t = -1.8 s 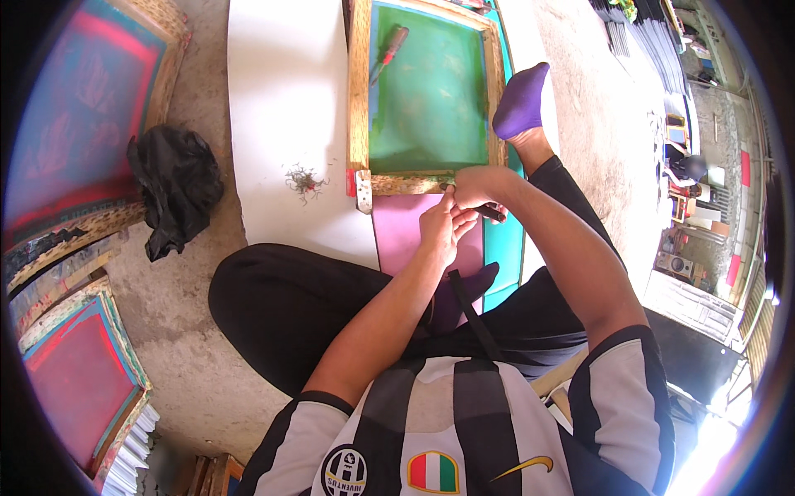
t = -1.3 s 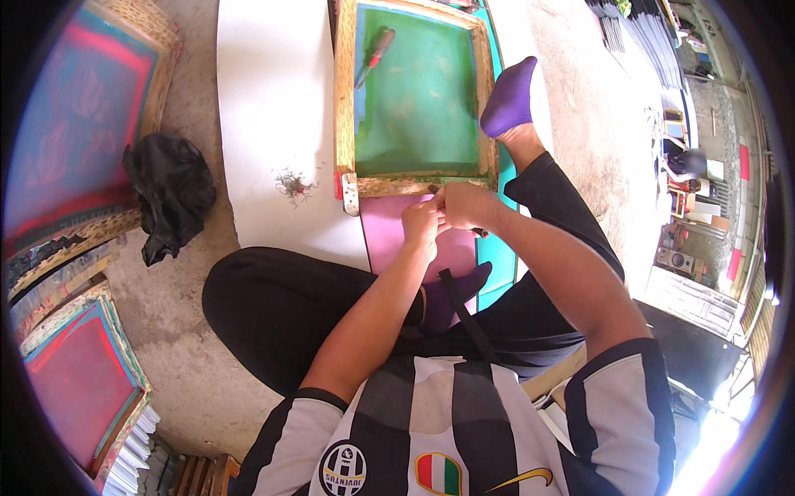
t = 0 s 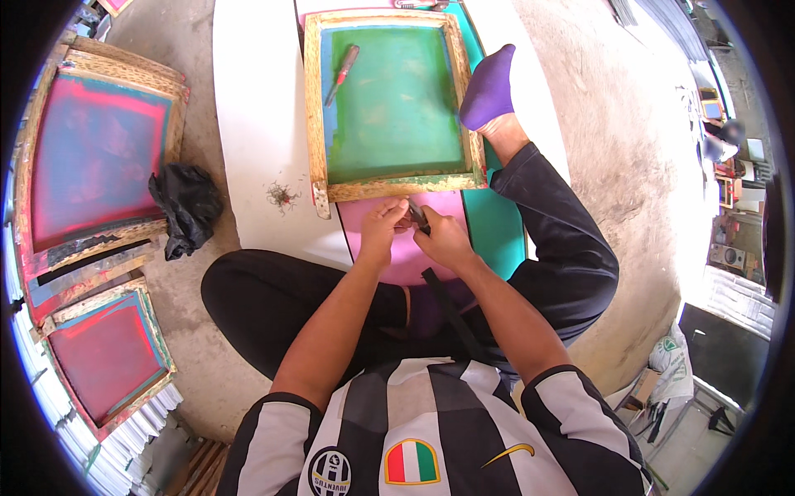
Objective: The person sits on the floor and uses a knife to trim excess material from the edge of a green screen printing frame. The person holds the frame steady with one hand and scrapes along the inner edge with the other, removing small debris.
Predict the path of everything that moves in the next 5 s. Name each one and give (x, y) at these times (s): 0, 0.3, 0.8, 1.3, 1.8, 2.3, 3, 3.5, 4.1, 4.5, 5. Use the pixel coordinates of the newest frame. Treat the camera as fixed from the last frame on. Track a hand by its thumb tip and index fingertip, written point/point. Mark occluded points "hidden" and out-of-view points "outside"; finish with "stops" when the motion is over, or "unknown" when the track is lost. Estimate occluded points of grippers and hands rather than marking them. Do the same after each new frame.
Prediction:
black-handled pliers: (419, 217) (395, 218) (361, 231) (434, 211) (438, 210) (429, 209) (443, 209) (450, 203) (429, 202) (429, 216) (427, 222)
left hand: (403, 201)/(407, 204) (373, 196)/(376, 204) (275, 189)/(274, 200) (404, 213)/(401, 181) (408, 216)/(403, 180) (413, 202)/(415, 199) (426, 198)/(437, 202) (422, 196)/(437, 197) (424, 195)/(434, 205) (428, 198)/(429, 212) (423, 191)/(428, 209)
right hand: (419, 232)/(421, 217) (397, 235)/(399, 221) (351, 236)/(355, 237) (425, 220)/(424, 209) (426, 217)/(428, 209) (420, 212)/(427, 218) (432, 208)/(437, 214) (431, 200)/(437, 210) (424, 212)/(435, 208) (422, 224)/(431, 224) (421, 213)/(421, 225)

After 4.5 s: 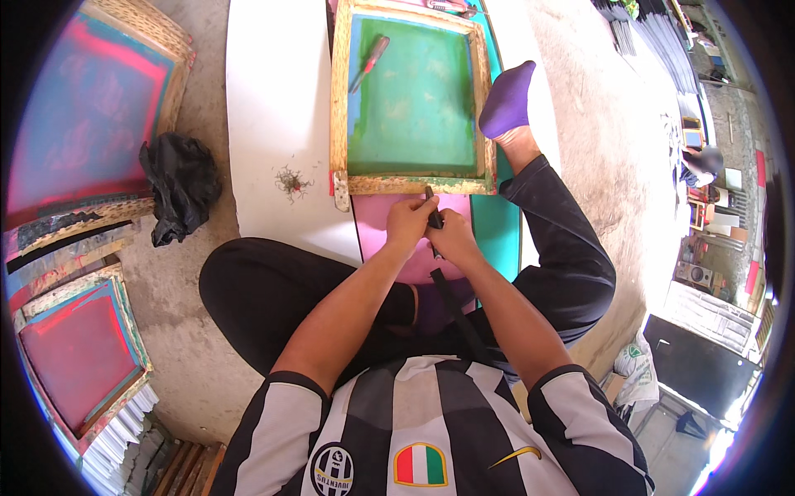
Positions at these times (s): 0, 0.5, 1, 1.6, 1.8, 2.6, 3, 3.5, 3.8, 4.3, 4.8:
black-handled pliers: (435, 216) (436, 222) (440, 217) (433, 214) (435, 213) (429, 212) (426, 212) (415, 220) (352, 211) (375, 216) (388, 212)
left hand: (437, 198)/(435, 212) (434, 191)/(436, 209) (433, 192)/(439, 208) (431, 187)/(433, 203) (430, 186)/(433, 198) (437, 198)/(430, 210) (437, 201)/(433, 211) (404, 184)/(400, 196) (325, 175)/(322, 181) (290, 176)/(279, 185) (335, 173)/(317, 176)
right hand: (428, 223)/(434, 224) (432, 213)/(429, 224) (436, 204)/(434, 221) (430, 198)/(424, 221) (431, 193)/(424, 214) (418, 224)/(416, 228) (411, 224)/(421, 218) (409, 242)/(407, 230) (354, 236)/(350, 227) (364, 227)/(367, 225) (379, 220)/(387, 222)

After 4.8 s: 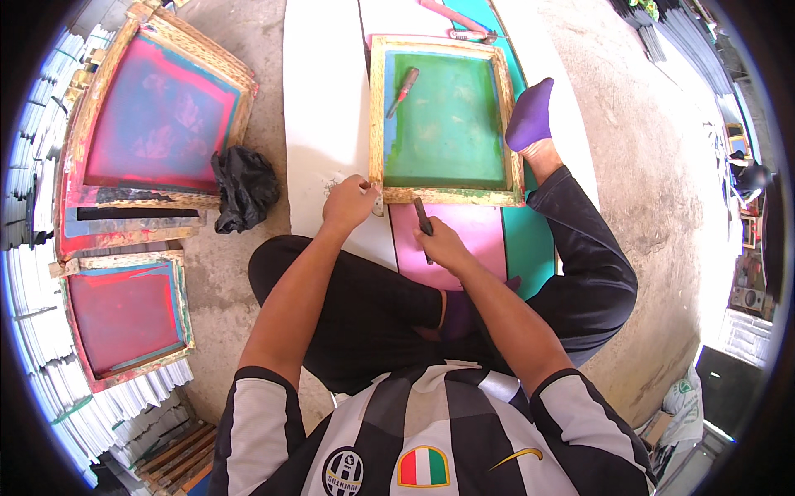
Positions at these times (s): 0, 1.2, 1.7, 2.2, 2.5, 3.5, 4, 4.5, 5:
black-handled pliers: (425, 224) (421, 222) (421, 222) (421, 233) (409, 235) (422, 222) (426, 221) (430, 214) (434, 212)
left hand: (376, 188)/(363, 191) (376, 190)/(364, 188) (373, 192)/(361, 189) (379, 197)/(370, 187) (392, 211)/(393, 204) (366, 192)/(354, 193) (381, 196)/(369, 192) (386, 192)/(375, 186) (393, 198)/(378, 187)
right hand: (415, 231)/(424, 234) (419, 235)/(419, 232) (423, 236)/(421, 238) (414, 249)/(414, 246) (406, 254)/(405, 249) (413, 226)/(416, 236) (414, 225)/(421, 233) (425, 225)/(429, 232) (433, 223)/(434, 228)

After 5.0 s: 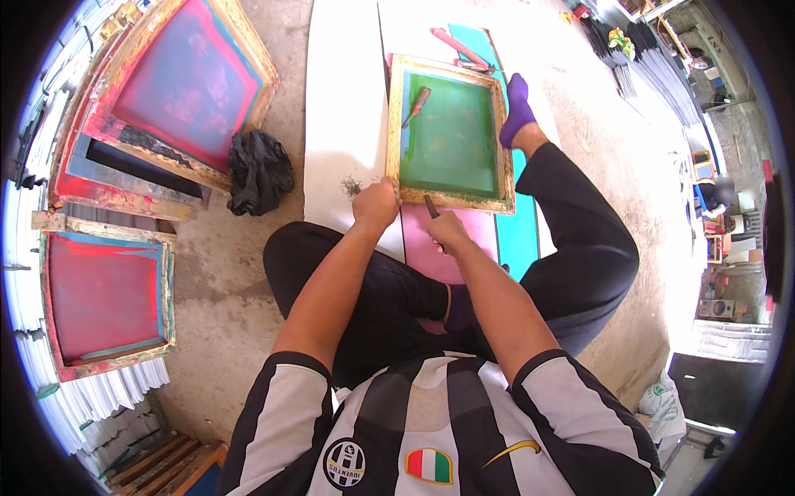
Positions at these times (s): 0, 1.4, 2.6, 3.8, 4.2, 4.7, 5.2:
black-handled pliers: (435, 216) (407, 232) (428, 222) (420, 227) (403, 228) (427, 221) (425, 218)
left hand: (399, 201)/(385, 191) (395, 212)/(395, 206) (365, 192)/(345, 199) (395, 200)/(386, 193) (385, 202)/(381, 203) (356, 195)/(341, 201) (387, 199)/(370, 200)
right hand: (434, 226)/(434, 231) (409, 244)/(407, 243) (418, 221)/(422, 233) (414, 243)/(413, 239) (396, 234)/(392, 233) (416, 219)/(417, 230) (421, 228)/(417, 232)

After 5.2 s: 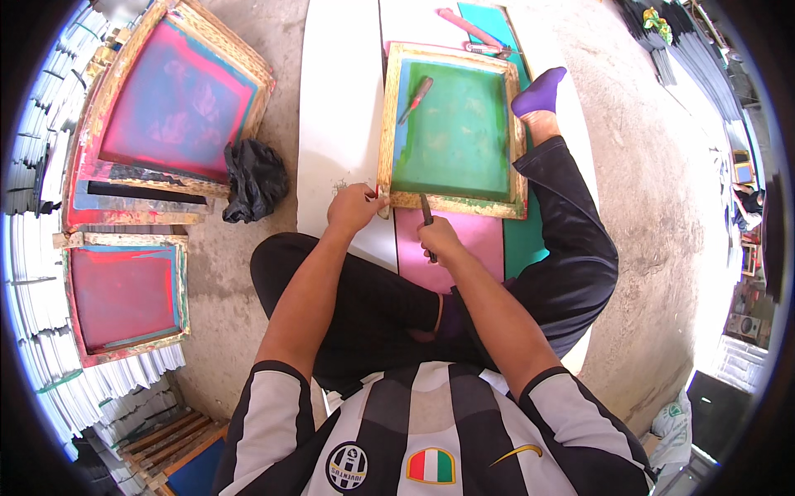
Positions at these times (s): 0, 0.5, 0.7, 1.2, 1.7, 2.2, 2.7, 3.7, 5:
black-handled pliers: (429, 219) (429, 221) (427, 221) (426, 220) (427, 223) (375, 219) (352, 214) (423, 222) (450, 219)
left hand: (386, 201)/(371, 200) (385, 204)/(369, 202) (384, 204)/(368, 203) (382, 202)/(368, 201) (383, 202)/(369, 201) (354, 177)/(360, 187) (335, 179)/(345, 184) (362, 182)/(352, 186) (386, 184)/(377, 187)
right hand: (423, 231)/(420, 235) (428, 234)/(425, 238) (428, 233)/(424, 237) (428, 232)/(424, 237) (425, 233)/(422, 236) (369, 233)/(367, 230) (340, 214)/(344, 218) (413, 231)/(413, 233) (447, 230)/(449, 234)

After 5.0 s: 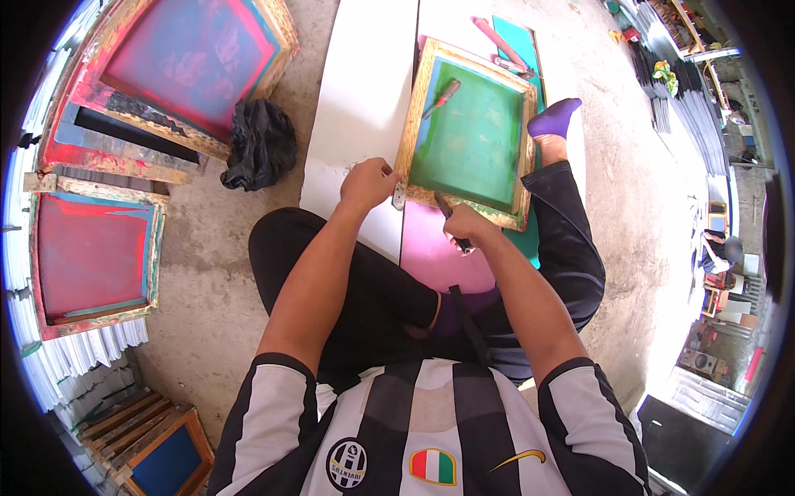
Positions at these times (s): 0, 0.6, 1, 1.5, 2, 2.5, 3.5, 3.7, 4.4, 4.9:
black-handled pliers: (452, 219) (441, 216) (436, 218) (444, 221) (450, 219) (444, 216) (376, 205) (367, 199) (427, 219) (434, 220)
left hand: (399, 175)/(387, 176) (399, 183)/(387, 179) (391, 186)/(384, 180) (391, 186)/(386, 179) (397, 186)/(390, 180) (397, 188)/(389, 182) (366, 169)/(361, 179) (356, 165)/(351, 175) (379, 169)/(365, 171) (398, 185)/(384, 181)
right hand: (449, 230)/(448, 234) (437, 226)/(440, 222) (434, 231)/(435, 227) (432, 225)/(438, 233) (443, 227)/(449, 230) (444, 231)/(445, 236) (367, 213)/(377, 220) (354, 205)/(366, 214) (414, 222)/(418, 234) (424, 223)/(427, 231)

